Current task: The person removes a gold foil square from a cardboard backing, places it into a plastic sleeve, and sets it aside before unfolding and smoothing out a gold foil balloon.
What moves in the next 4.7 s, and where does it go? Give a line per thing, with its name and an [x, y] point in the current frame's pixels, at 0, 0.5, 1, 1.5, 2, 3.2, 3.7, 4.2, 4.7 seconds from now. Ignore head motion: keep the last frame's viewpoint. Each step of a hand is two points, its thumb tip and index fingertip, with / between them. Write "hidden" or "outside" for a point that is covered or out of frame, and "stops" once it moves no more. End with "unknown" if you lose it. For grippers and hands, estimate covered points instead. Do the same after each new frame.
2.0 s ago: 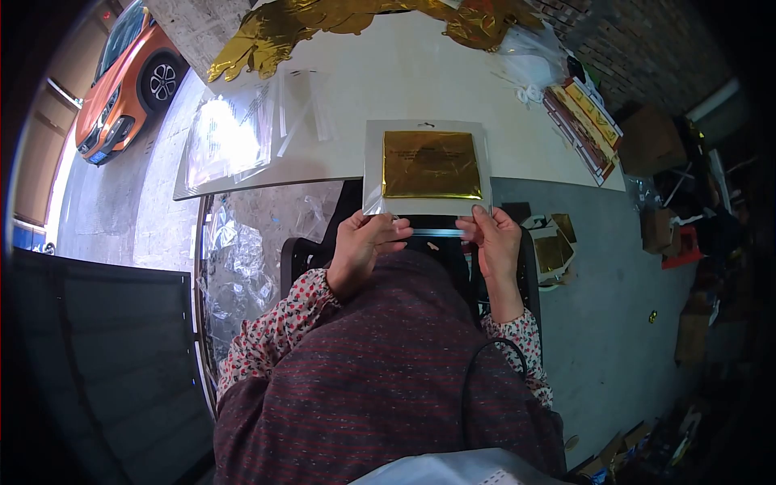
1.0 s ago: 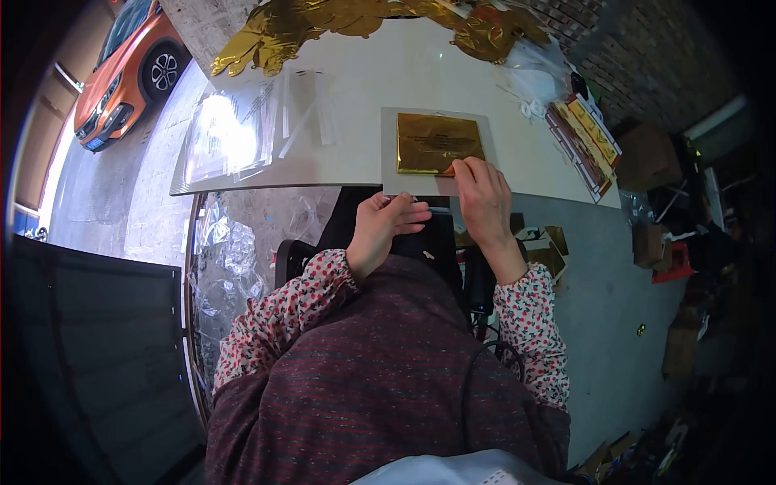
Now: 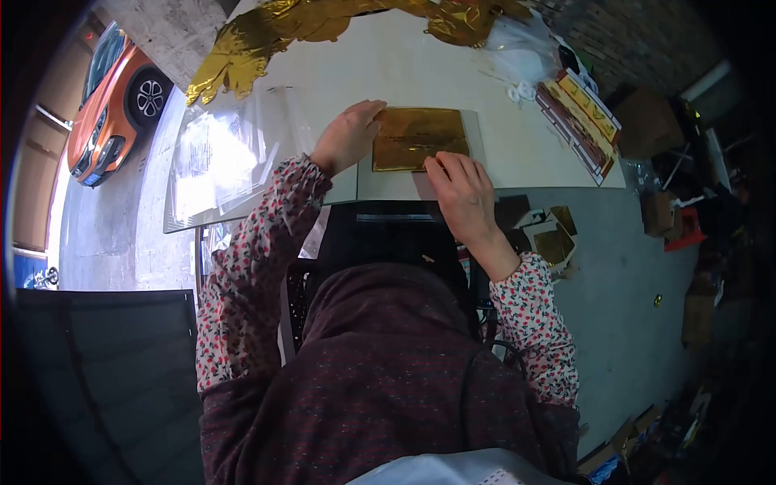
clear plastic sleeve with gold foil square and card: [420, 144] [436, 149] [428, 146] [441, 141] [436, 136] [436, 142] [436, 145] [434, 144] [435, 153]
left hand: [378, 122]/[384, 107] [385, 145]/[389, 122] [398, 147]/[395, 121] [436, 181]/[434, 116] [432, 179]/[430, 115] [430, 175]/[427, 122] unknown
right hand: [443, 182]/[436, 162] [482, 193]/[478, 168] [426, 170]/[463, 129] [506, 106]/[505, 94] [528, 81]/[532, 68] [488, 154]/[490, 141] [492, 158]/[498, 147] [477, 146]/[472, 126] [491, 161]/[493, 147]

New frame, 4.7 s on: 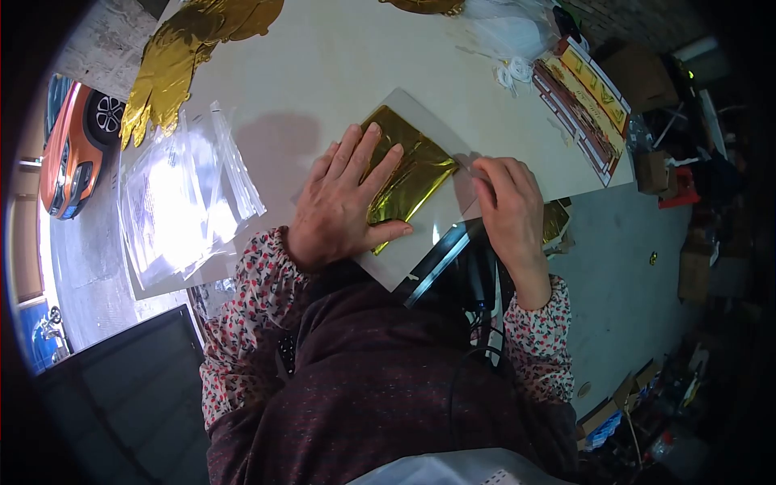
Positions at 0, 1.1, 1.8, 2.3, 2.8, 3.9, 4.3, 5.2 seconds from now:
clear plastic sleeve with gold foil square and card: [406, 177] [393, 130] [372, 128] [375, 124] [375, 126] [385, 137] [383, 140] [369, 135]
right hand: [481, 181]/[482, 165] [501, 203]/[495, 185] [493, 218]/[485, 210] [485, 206]/[487, 195] [560, 341]/[565, 338] [480, 216]/[480, 200] [476, 181]/[483, 178] [487, 142]/[500, 148]

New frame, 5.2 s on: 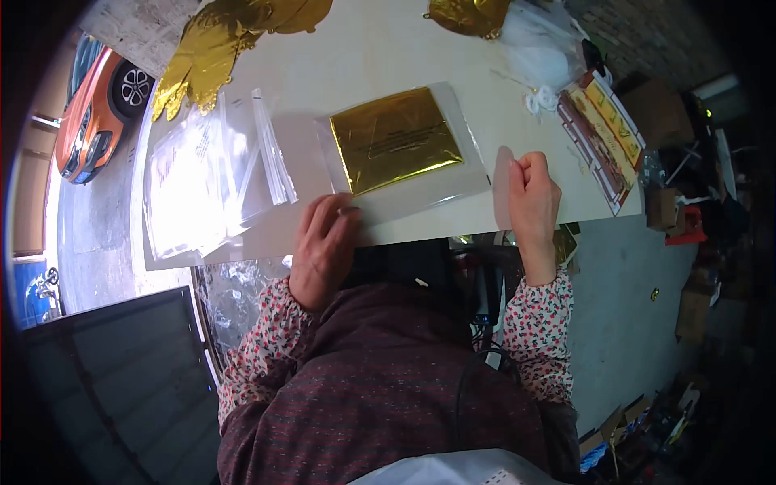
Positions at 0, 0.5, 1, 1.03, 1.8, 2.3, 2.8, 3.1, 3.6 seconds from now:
clear plastic sleeve with gold foil square and card: [399, 143] [449, 252] [592, 271] [592, 269] [545, 259] [545, 259] [545, 259] [545, 259] hidden
left hand: [350, 228]/[360, 209] [426, 361]/[447, 358] [460, 353]/[475, 348] [459, 349]/[474, 344] [451, 314]/[466, 304] [448, 440]/[442, 424] [381, 401]/[375, 389] [317, 365]/[310, 366] [267, 326]/[279, 341]
right hand: [510, 162]/[521, 169] [516, 306]/[506, 302] [597, 312]/[595, 310] [599, 311]/[598, 309] [512, 309]/[513, 310] [565, 274]/[560, 271] [642, 148]/[632, 138] [512, 3]/[511, 1] outside

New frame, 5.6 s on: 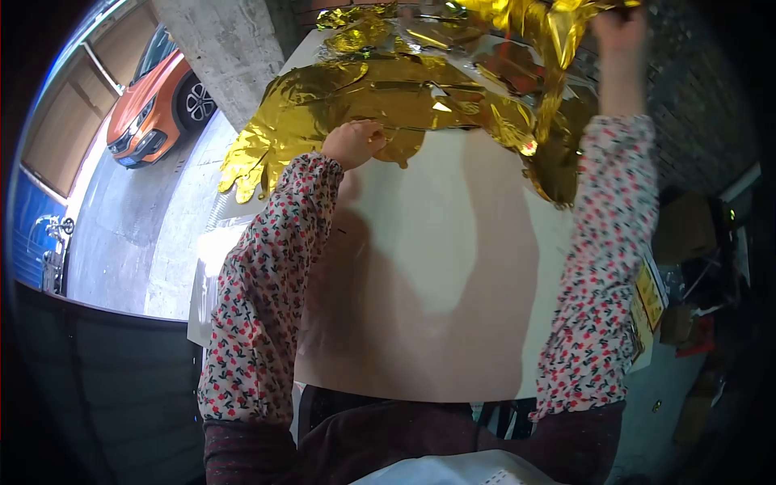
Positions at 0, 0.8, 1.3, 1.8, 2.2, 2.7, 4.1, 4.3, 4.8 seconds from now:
gold foil letter A balloon: [552, 24] [445, 322] [407, 259] [387, 278] [448, 300] [440, 312] [488, 270] [494, 276] [532, 322]
left hand: [382, 141]/[380, 130] [417, 263]/[421, 251] [349, 220]/[356, 202] [360, 198]/[371, 184] [480, 57]/[505, 35] [373, 256]/[379, 232] [448, 251]/[450, 202] [449, 258]/[456, 210] [467, 245]/[469, 199]
right hand: outside [402, 400]/[402, 376] [518, 266]/[529, 249] [493, 236]/[500, 218] [556, 254]/[505, 255] [547, 325]/[546, 298] [557, 240]/[564, 220] [548, 181]/[558, 166] [555, 163]/[557, 163]

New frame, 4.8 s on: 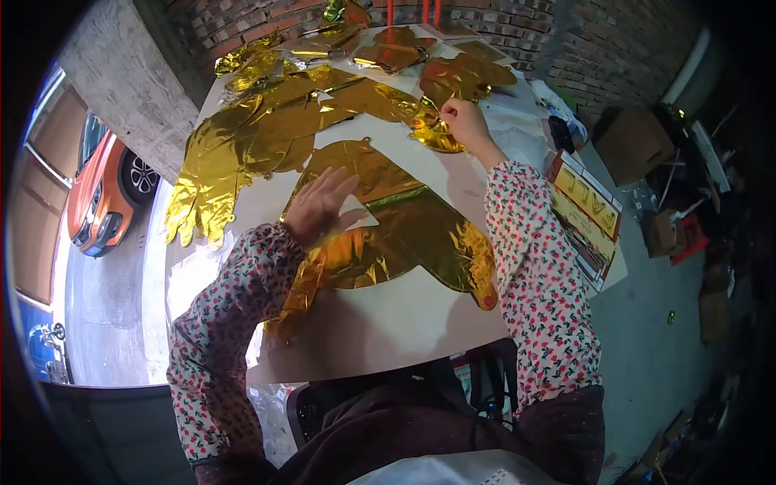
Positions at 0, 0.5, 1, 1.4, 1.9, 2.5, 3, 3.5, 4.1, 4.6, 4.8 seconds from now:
gold foil letter L balloon: [441, 112] [380, 224] [359, 242] [360, 268] [359, 279] [371, 280] stops
gold foil letter L balloon: hidden [449, 106] [449, 106] [449, 106] [449, 106] [449, 106] [447, 102] [452, 105] [451, 105] [553, 26] [585, 20]
left hand: [362, 217]/[353, 175] [344, 167]/[359, 174] [327, 161]/[323, 151] [353, 248]/[350, 206] [365, 264]/[365, 215] [372, 252]/[374, 202] [374, 250]/[375, 200] [376, 246]/[377, 194] [447, 148]/[440, 120] [446, 160]/[442, 134] [446, 159]/[444, 133]
right hand: [439, 116]/[443, 115] [384, 304]/[373, 301] [384, 332]/[378, 314] [427, 329]/[422, 290] [434, 354]/[430, 316] [463, 248]/[463, 215] [446, 122]/[452, 116] [470, 84]/[468, 90] [470, 95]/[468, 94] outside outside

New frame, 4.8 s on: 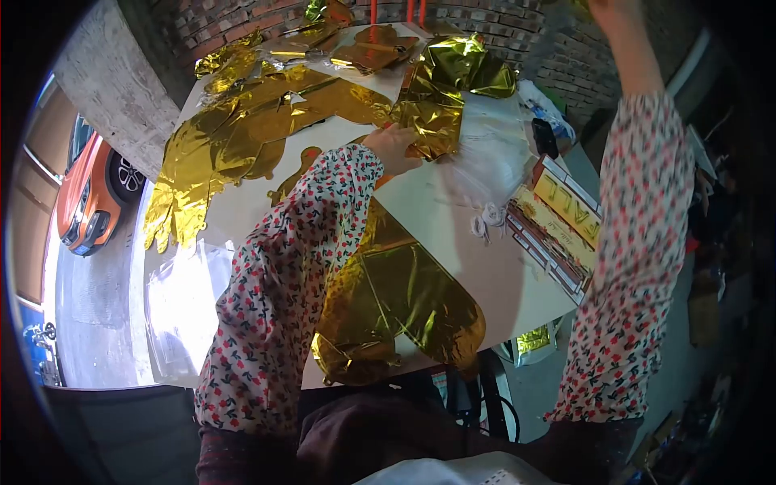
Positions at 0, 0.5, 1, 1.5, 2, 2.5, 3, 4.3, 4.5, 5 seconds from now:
gold foil letter L balloon: [567, 15] [370, 232] [353, 262] [355, 272] [354, 256] [362, 259] [364, 270] [319, 282] [322, 287] [327, 300]
left hand: [417, 162]/[416, 136] [313, 115]/[341, 129] [352, 176]/[334, 168] [324, 105]/[322, 106] [302, 192]/[296, 199] [351, 166]/[349, 171] [316, 273]/[314, 235] [280, 212]/[269, 192] [284, 208]/[274, 184] [284, 211]/[280, 189]
right hand: outside [390, 317]/[385, 309] [361, 365]/[347, 354] [403, 341]/[396, 335] [404, 282]/[396, 278] [402, 307]/[395, 301] [418, 287]/[411, 269] [357, 351]/[349, 342] [359, 363]/[350, 339] [376, 400]/[369, 381]

